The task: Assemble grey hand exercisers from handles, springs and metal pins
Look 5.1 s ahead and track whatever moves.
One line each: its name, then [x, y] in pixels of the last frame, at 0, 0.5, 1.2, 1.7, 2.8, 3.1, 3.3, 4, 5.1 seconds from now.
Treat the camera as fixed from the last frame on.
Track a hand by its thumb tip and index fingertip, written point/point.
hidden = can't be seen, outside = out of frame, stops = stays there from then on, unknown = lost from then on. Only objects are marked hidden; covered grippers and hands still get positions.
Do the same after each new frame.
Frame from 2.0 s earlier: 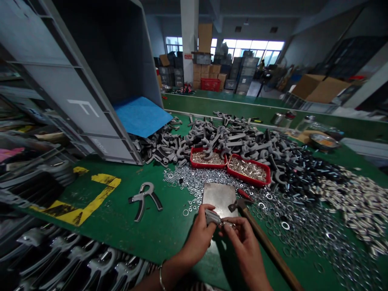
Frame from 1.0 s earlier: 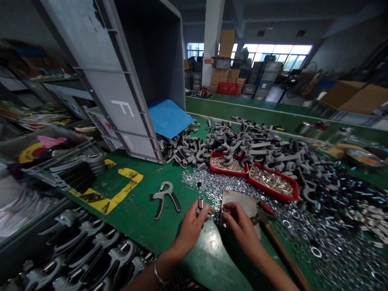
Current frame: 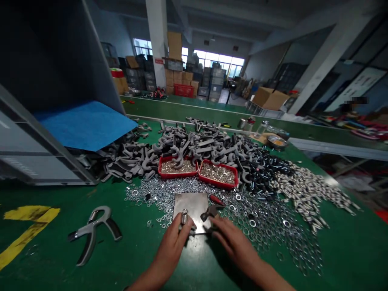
grey hand exerciser handle with spring: [188, 226] [193, 222] [194, 235] [194, 235] [193, 247] [200, 243] [191, 236] [191, 240] [188, 209]
black adjusting screw: hidden hidden [207, 237] [201, 243] [199, 255] [204, 250] [196, 244] [195, 247] hidden
left hand: [191, 219]/[192, 224] [195, 205]/[198, 212] [196, 219]/[200, 225] [195, 230]/[196, 236] [195, 241]/[194, 244] [196, 241]/[197, 239] [189, 229]/[193, 231] [192, 232]/[195, 230] [217, 175]/[215, 170]

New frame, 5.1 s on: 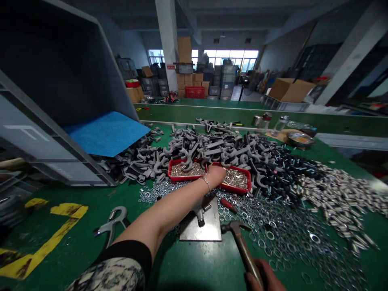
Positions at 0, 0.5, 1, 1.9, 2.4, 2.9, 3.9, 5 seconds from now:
grey hand exerciser handle with spring: [199, 213] [199, 213] [199, 214] [198, 214] [195, 216] [206, 212] [207, 264] hidden
grey hooked exerciser handle: hidden hidden hidden hidden [184, 157] [179, 159] [194, 253] hidden
wooden-handled claw hammer: hidden [239, 243] [232, 231] [222, 214] [221, 236] stops
left hand: [228, 179]/[225, 173] [202, 187]/[206, 187] [200, 203]/[197, 206] [203, 230]/[198, 194] [189, 161]/[186, 165] [178, 158]/[178, 156] [197, 235]/[203, 243] unknown

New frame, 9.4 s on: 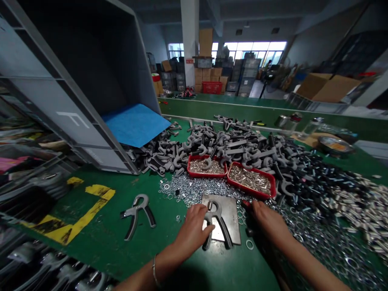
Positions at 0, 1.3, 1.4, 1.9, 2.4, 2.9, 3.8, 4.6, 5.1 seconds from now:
wooden-handled claw hammer: [276, 265] [276, 265] [276, 265] [276, 265] [276, 265] [276, 265] [276, 265] [276, 265] [267, 248]
small red-handled tool: [247, 204] [237, 188] [239, 192] [241, 196] [243, 201] stops
left hand: [211, 226]/[211, 211] [215, 224]/[212, 209] [213, 212]/[211, 200] [198, 164]/[199, 167] [205, 182]/[206, 182] [215, 210]/[213, 213] [211, 208]/[214, 205] [199, 166]/[200, 167] [200, 165]/[200, 166]
right hand: [257, 212]/[253, 212] [236, 195]/[233, 194] [241, 200]/[241, 196] [216, 168]/[217, 171] [216, 166]/[216, 167] [227, 177]/[228, 179] [220, 213]/[220, 216] [219, 217]/[215, 215] unknown

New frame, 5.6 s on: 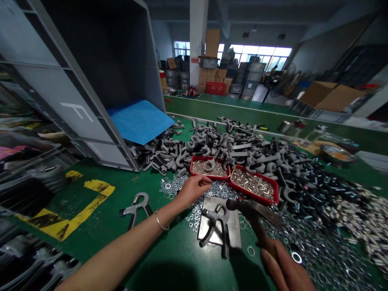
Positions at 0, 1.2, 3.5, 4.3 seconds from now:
grey hand exerciser handle with spring: [210, 225] [213, 225] hidden [133, 221]
grey hooked exerciser handle: [225, 230] [225, 229] hidden [148, 216]
wooden-handled claw hammer: [264, 240] [262, 235] outside outside
metal coil spring: hidden hidden [353, 255] [277, 260]
left hand: [210, 186]/[211, 183] [221, 203]/[220, 207] [168, 189]/[168, 190] [272, 257]/[266, 252]
right hand: [253, 249]/[247, 246] [259, 242]/[251, 242] [347, 257]/[337, 254] [281, 249]/[275, 252]

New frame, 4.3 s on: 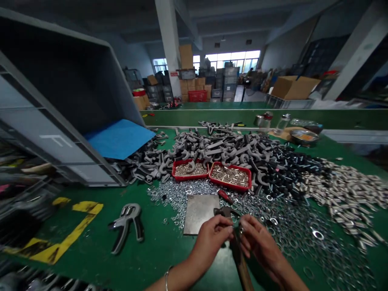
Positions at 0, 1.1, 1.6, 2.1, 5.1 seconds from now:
grey exerciser handle: hidden hidden [150, 166] [154, 221] [194, 232]
metal coil spring: [242, 231] hidden hidden [204, 221] [186, 218]
left hand: [236, 230]/[235, 228] [165, 178]/[174, 176] [148, 170]/[155, 170] [148, 224]/[157, 197] [193, 224]/[196, 221]

